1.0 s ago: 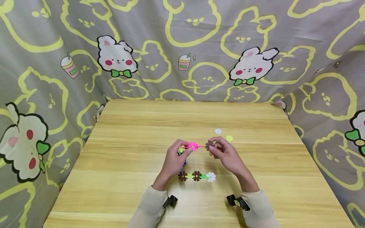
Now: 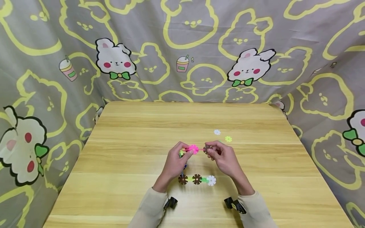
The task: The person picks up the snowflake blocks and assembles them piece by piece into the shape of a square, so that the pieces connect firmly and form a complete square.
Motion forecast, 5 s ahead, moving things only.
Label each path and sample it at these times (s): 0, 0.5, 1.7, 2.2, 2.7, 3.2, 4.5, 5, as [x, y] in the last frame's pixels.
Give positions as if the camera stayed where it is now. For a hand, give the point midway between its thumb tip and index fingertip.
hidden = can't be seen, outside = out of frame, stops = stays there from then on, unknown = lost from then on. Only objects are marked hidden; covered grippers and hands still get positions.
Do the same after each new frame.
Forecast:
multicolored snowflake block assembly: [192, 168] [193, 168] [201, 163] [200, 162] [196, 162] stops
brown snowflake block: [207, 149] [207, 150] [202, 147] [195, 144] [183, 141] stops
yellow snowflake block: [228, 139] [228, 139] [228, 139] [228, 139] [228, 139] [228, 139] [214, 134] [199, 141]
left hand: [194, 151] [194, 153] [199, 145] [194, 146] [182, 144] stops
right hand: [207, 149] [206, 149] [206, 147] [208, 142] [232, 132] [230, 138] [214, 134] [201, 144]

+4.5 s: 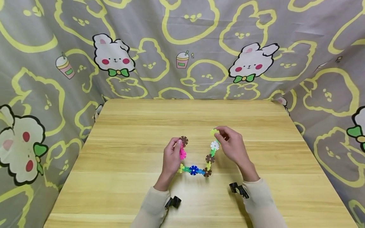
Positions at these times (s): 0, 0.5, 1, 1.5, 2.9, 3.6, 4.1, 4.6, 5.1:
yellow snowflake block: [214, 132] [200, 140] [193, 143] [192, 145] [187, 143] stops
right hand: [215, 133] [202, 143] [195, 147] [194, 147] [225, 134] [221, 141] [221, 145] [220, 142] [218, 134]

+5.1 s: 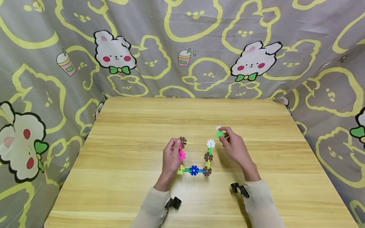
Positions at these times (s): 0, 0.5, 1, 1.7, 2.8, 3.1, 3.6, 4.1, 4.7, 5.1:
green snowflake block: [220, 134] [203, 141] [199, 144] [200, 145] [197, 144] [196, 143] [191, 140] stops
left hand: [181, 142] [182, 141] [184, 142] [187, 144] [194, 143] [194, 143] [189, 141] stops
right hand: [220, 133] [202, 141] [198, 143] [201, 143] [199, 141] [200, 140] [226, 126] [220, 128] [220, 132] [218, 132]

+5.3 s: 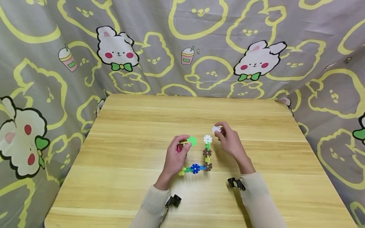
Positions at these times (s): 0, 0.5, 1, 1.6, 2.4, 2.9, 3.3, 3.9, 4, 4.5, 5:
white snowflake block: [216, 130] [206, 140] [203, 144] [203, 146] [201, 146] [201, 144] [201, 143] [202, 143] [202, 143] [204, 145] [204, 146]
right hand: [216, 129] [205, 140] [202, 146] [203, 147] [201, 146] [212, 137] [210, 140] [211, 141] [211, 142] [211, 144] [210, 145]

